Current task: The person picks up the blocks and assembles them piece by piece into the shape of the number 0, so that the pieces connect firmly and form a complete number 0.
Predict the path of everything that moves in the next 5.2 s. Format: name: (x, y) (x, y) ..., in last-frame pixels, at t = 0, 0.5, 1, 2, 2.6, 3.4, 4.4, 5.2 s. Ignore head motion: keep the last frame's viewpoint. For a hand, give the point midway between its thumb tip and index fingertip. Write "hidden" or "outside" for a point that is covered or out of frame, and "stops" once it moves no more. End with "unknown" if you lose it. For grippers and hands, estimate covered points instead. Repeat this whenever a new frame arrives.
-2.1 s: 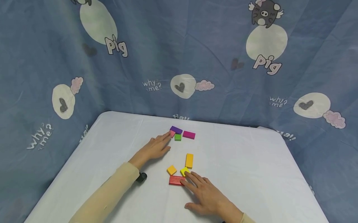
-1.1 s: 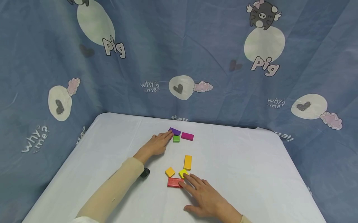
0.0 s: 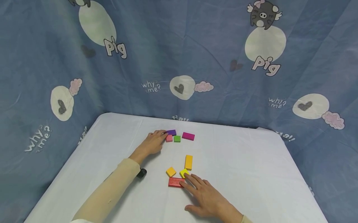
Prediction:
purple rectangular block: (171, 133) (169, 134) (164, 136) (160, 140) (159, 142) (160, 144) (162, 149) (165, 153)
left hand: (159, 138) (158, 139) (156, 141) (153, 143) (153, 143) (155, 145) (158, 150) (161, 154)

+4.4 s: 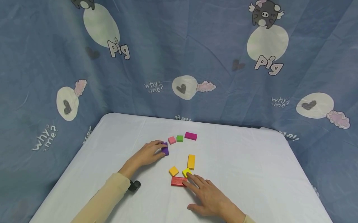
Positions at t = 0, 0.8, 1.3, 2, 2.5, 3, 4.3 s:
purple rectangular block: (165, 149) (167, 153) (170, 155) (172, 158) stops
left hand: (161, 150) (164, 154) (166, 157) (168, 160) (168, 160) (168, 161) (165, 145)

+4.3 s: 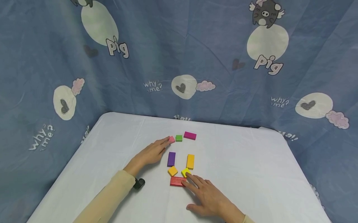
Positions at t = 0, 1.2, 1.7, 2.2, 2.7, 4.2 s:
pink square block: (171, 140) (172, 145) stops

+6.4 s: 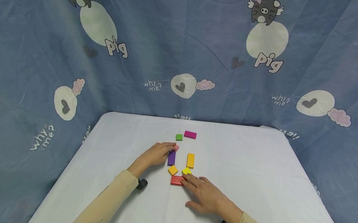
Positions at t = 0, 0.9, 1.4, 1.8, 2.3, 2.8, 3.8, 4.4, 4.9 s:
left hand: (168, 150) (169, 177) (171, 184) stops
right hand: (178, 190) (177, 190) (178, 189) (177, 189) (187, 160) (190, 153) (186, 147) (183, 144) (179, 141)

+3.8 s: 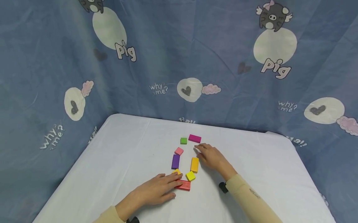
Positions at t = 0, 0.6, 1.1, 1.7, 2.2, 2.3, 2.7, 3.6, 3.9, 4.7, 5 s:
green square block: (183, 141) (183, 141) (183, 141) (183, 141) (184, 141) (184, 141) (183, 141) (187, 144) (190, 146) (194, 151) (195, 152)
right hand: (191, 151) (187, 148) (183, 144) (180, 141) (179, 141) (178, 141) (178, 141) (181, 145) (183, 147) (188, 149) (189, 150)

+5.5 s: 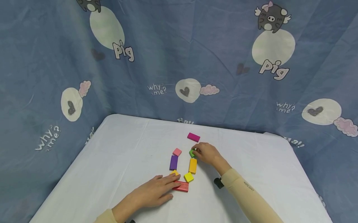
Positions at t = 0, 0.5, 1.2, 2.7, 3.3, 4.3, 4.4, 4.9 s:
right hand: (187, 151) (186, 152) (185, 152) (189, 142) (189, 142) stops

